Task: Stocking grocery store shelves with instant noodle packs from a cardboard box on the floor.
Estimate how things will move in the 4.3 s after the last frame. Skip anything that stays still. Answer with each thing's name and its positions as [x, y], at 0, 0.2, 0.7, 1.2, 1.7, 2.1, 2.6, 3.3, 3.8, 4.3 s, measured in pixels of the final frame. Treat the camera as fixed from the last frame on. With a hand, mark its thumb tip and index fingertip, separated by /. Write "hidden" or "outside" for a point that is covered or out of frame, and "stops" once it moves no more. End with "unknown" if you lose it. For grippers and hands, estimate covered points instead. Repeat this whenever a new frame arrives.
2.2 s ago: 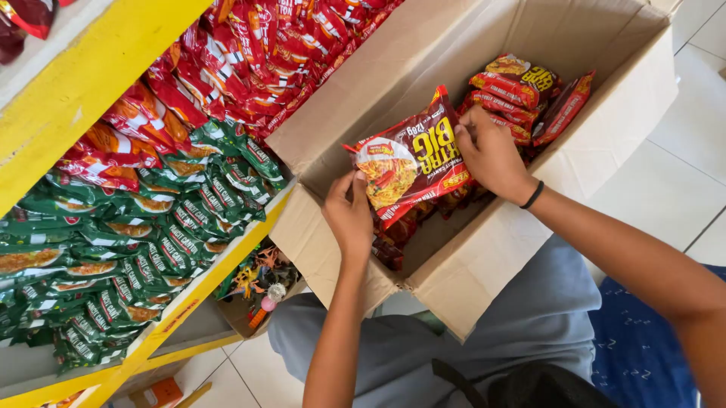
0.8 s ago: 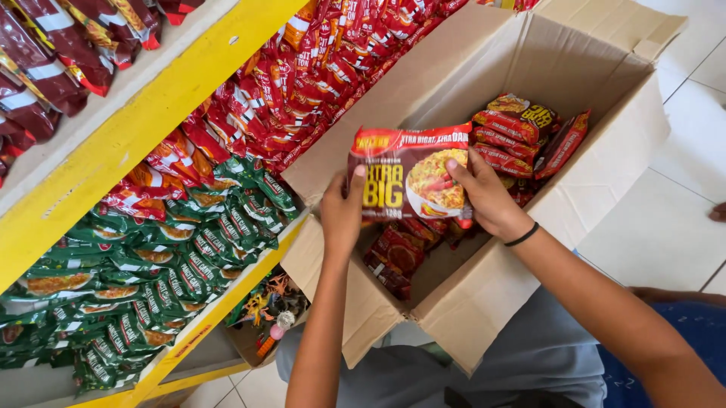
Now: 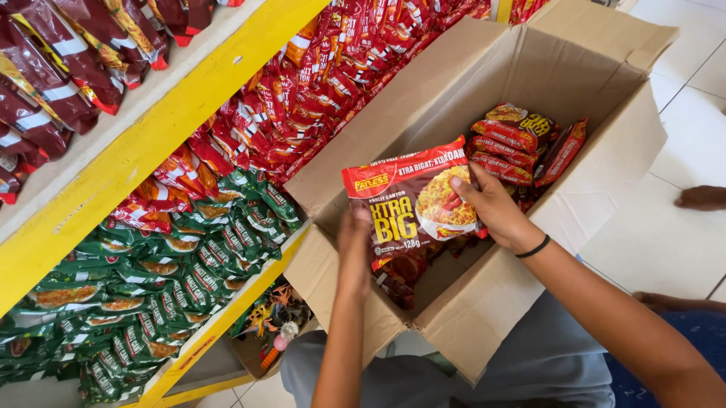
red and maroon Xtra Big noodle packs: [413, 198] [401, 200] [410, 208] [396, 223] [180, 286] hidden outside outside outside outside
left hand: [344, 211]/[348, 202] [369, 214]/[381, 209] [362, 228]/[380, 221] [346, 241]/[361, 229] [110, 290]/[163, 258] outside outside outside outside outside
right hand: [453, 179]/[443, 166] [465, 179]/[450, 178] [462, 156]/[454, 169] [432, 219]/[418, 204] [238, 271]/[211, 229] outside outside outside outside outside

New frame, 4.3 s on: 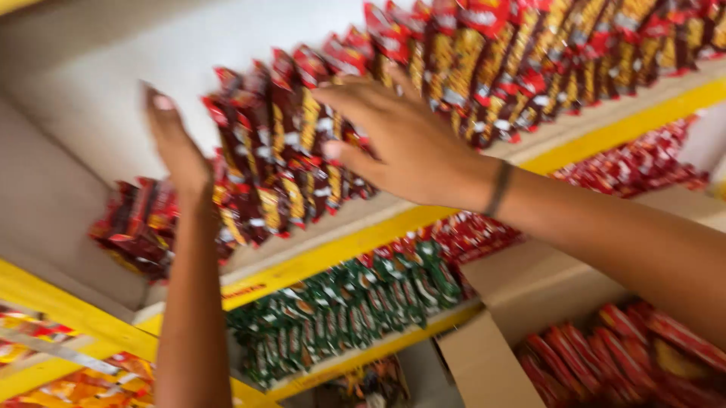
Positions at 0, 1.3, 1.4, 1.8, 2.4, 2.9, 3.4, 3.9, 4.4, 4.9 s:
red and maroon Xtra Big noodle packs: hidden [532, 324] [529, 325] [529, 328] [610, 315] [589, 279] [613, 288] [628, 289] [653, 282] [629, 292]
left hand: [160, 101]/[142, 85] [530, 272]/[523, 276] [527, 275]/[519, 280] [534, 279]/[521, 279] [575, 284]/[563, 270] [565, 274]/[564, 270] [558, 274]/[555, 275] [576, 287]/[572, 294] [587, 290]/[574, 291] [544, 267]/[545, 266]
right hand: [332, 150]/[317, 91] [534, 325]/[534, 319] [535, 335]/[539, 327] [527, 328]/[533, 326] [629, 288]/[628, 286] [638, 282]/[633, 279] [655, 296]/[637, 284] [673, 300]/[656, 292] [697, 298]/[681, 289] [687, 298]/[673, 292]

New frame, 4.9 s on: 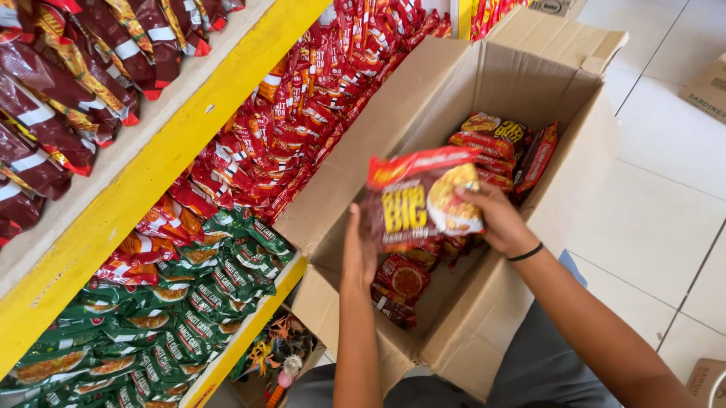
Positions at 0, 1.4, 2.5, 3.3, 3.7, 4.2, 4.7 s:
red and maroon Xtra Big noodle packs: [424, 198] [396, 193] [297, 295] outside outside outside outside
left hand: [352, 209]/[359, 203] [347, 211]/[373, 201] [225, 335]/[240, 298] outside outside outside outside
right hand: [461, 187]/[454, 182] [478, 204]/[473, 209] [271, 253]/[303, 239] outside outside outside outside

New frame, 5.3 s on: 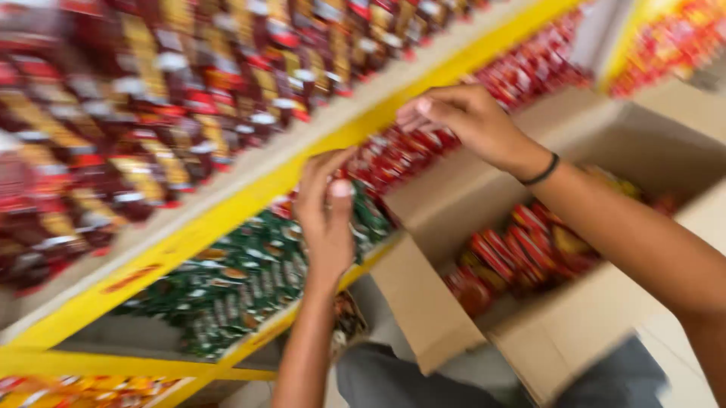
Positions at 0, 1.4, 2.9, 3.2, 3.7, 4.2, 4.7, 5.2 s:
red and maroon Xtra Big noodle packs: hidden [466, 249] [500, 209] [480, 198] [509, 216] [510, 220] [523, 214] [494, 197]
left hand: [343, 177]/[348, 152] [455, 221]/[453, 220] [468, 204]/[469, 201] [450, 200]/[454, 197] [459, 207]/[474, 208] [449, 201]/[463, 194] [489, 211]/[492, 213] [454, 204]/[467, 206]
right hand: [426, 105]/[405, 112] [479, 269]/[484, 263] [556, 188]/[550, 192] [542, 208]/[538, 211] [562, 191]/[537, 200] [567, 195]/[541, 201] [582, 164]/[563, 168] [579, 211]/[566, 207]

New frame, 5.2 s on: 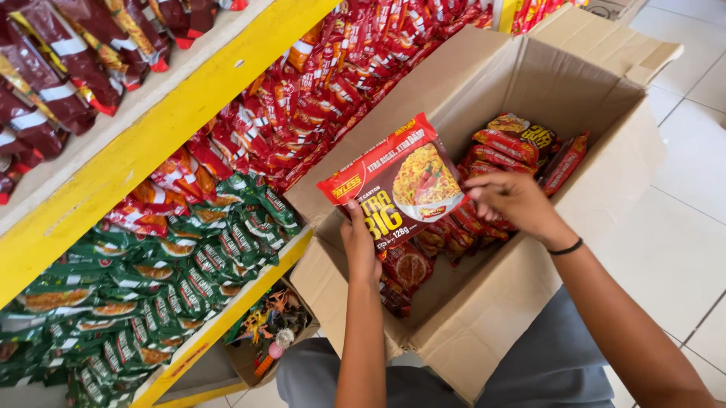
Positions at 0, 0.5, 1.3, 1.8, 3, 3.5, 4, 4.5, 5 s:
red and maroon Xtra Big noodle packs: [394, 186] [395, 202] outside outside outside outside hidden hidden hidden
left hand: [350, 201]/[370, 198] [338, 216]/[360, 210] outside outside outside outside [308, 180]/[346, 168] [397, 145]/[402, 151] [411, 154]/[402, 155]
right hand: [479, 189]/[469, 185] [469, 188]/[455, 176] outside outside [363, 155]/[362, 104] [452, 258]/[459, 248] [441, 237]/[459, 241] [435, 207]/[454, 211] [424, 170]/[428, 170]

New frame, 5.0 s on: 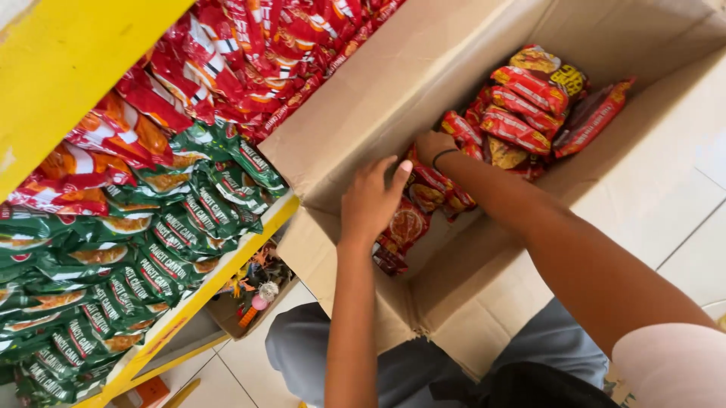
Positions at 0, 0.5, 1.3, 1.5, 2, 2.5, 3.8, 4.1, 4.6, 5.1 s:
red and maroon Xtra Big noodle packs: [427, 176] [413, 197] [430, 171] [421, 158] [411, 157] [431, 112] [437, 144] [429, 158] [378, 225] outside
left hand: [407, 166]/[393, 158] [398, 163]/[387, 159] [403, 159]/[390, 150] [386, 155]/[372, 159] [339, 167]/[356, 172] [374, 169]/[387, 176] [399, 181]/[394, 163] [419, 206]/[408, 179] [351, 289]/[335, 249] outside
right hand: [418, 149]/[423, 146] [404, 190]/[410, 186] [487, 107]/[441, 120] [480, 122]/[446, 134] [487, 116]/[464, 131] [508, 108]/[484, 114] [516, 119]/[488, 110] [508, 108]/[472, 123] [422, 229]/[401, 199] outside

